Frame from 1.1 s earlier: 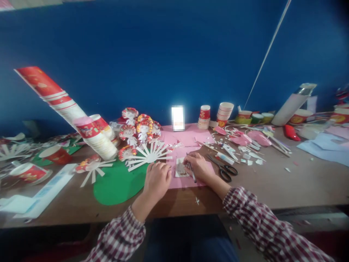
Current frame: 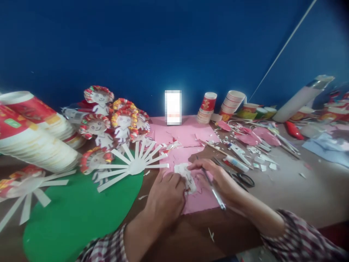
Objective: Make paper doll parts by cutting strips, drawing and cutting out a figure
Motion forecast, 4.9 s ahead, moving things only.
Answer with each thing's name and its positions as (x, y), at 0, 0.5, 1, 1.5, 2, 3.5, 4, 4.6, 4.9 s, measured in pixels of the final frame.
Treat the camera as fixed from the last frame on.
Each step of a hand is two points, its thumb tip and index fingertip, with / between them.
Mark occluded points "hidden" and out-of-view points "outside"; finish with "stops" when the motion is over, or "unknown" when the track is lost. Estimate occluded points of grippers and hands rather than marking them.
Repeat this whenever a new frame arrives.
ballpoint pen: (213, 189) (202, 148) (201, 154) (197, 155) (196, 157) (198, 153) (196, 157) stops
right hand: (198, 172)/(191, 168) (189, 156)/(189, 156) (185, 160)/(186, 163) (183, 164)/(184, 166) (182, 166)/(183, 168) (184, 160)/(184, 162) (181, 166)/(181, 167) stops

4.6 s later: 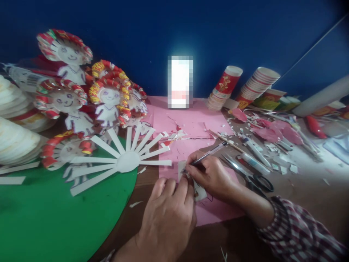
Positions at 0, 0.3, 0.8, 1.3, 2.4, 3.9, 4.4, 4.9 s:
ballpoint pen: (207, 155) (207, 155) (208, 154) (207, 156) (208, 153) (213, 198) stops
left hand: (189, 200)/(190, 186) (189, 200)/(190, 185) (189, 200)/(190, 188) (189, 200)/(191, 186) (188, 199)/(191, 189) (185, 165)/(190, 167) (184, 167)/(194, 173) (184, 172)/(196, 176)
right hand: (188, 166)/(188, 168) (189, 164)/(189, 166) (189, 165)/(189, 167) (188, 167)/(188, 169) (190, 162)/(192, 165) (198, 188)/(195, 180) (198, 188)/(195, 180) (198, 189)/(194, 177)

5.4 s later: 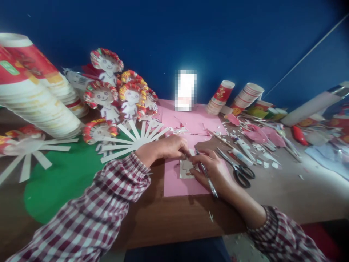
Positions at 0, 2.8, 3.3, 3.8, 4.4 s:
ballpoint pen: (207, 178) (205, 155) stops
left hand: (184, 158)/(193, 160) (182, 157)/(182, 160) (181, 157)/(182, 160) unknown
right hand: (195, 169)/(192, 162) (186, 158)/(186, 159) stops

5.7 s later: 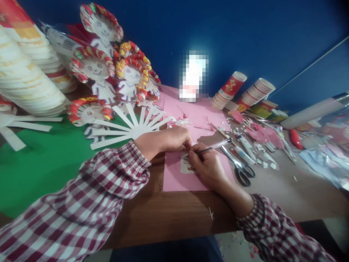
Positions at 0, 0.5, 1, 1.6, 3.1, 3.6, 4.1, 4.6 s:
ballpoint pen: (210, 147) (211, 147) (210, 147) (214, 144) (229, 139) (228, 137) (231, 136) (223, 135)
small doll-shaped paper template: (188, 161) (189, 161) (189, 161) (189, 161) (193, 157) (192, 155) (193, 121) (189, 125)
right hand: (189, 152)/(189, 156) (190, 152)/(189, 155) (190, 151)/(189, 155) (193, 148)/(192, 154) (214, 135)/(209, 142) (215, 133)/(210, 140) (220, 130)/(214, 139) (213, 132)/(208, 141)

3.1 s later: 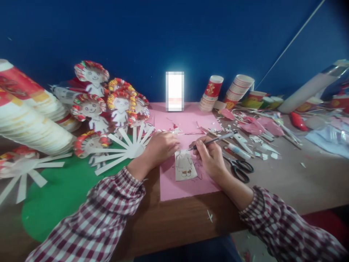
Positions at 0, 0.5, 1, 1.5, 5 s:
small doll-shaped paper template: (184, 164) (184, 162) (172, 134) (171, 137) (172, 139)
left hand: (181, 145)/(180, 147) (180, 149)/(182, 150) (166, 125)/(164, 125) (165, 129)/(165, 128) (224, 226)/(211, 218)
right hand: (198, 140)/(196, 147) (198, 138)/(197, 145) (202, 134)/(200, 143) (197, 137)/(196, 146) (197, 154)/(199, 160)

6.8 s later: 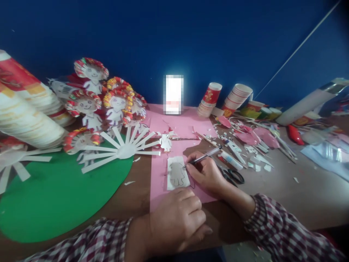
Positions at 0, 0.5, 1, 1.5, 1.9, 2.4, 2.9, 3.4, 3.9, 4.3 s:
left hand: (210, 232)/(197, 223) (215, 250)/(197, 235) (206, 227)/(196, 213) (204, 223)/(199, 202) (205, 222)/(197, 199) (202, 217)/(195, 197) (202, 217)/(194, 198) (202, 218)/(195, 197) (203, 216)/(194, 194) (202, 216)/(195, 194)

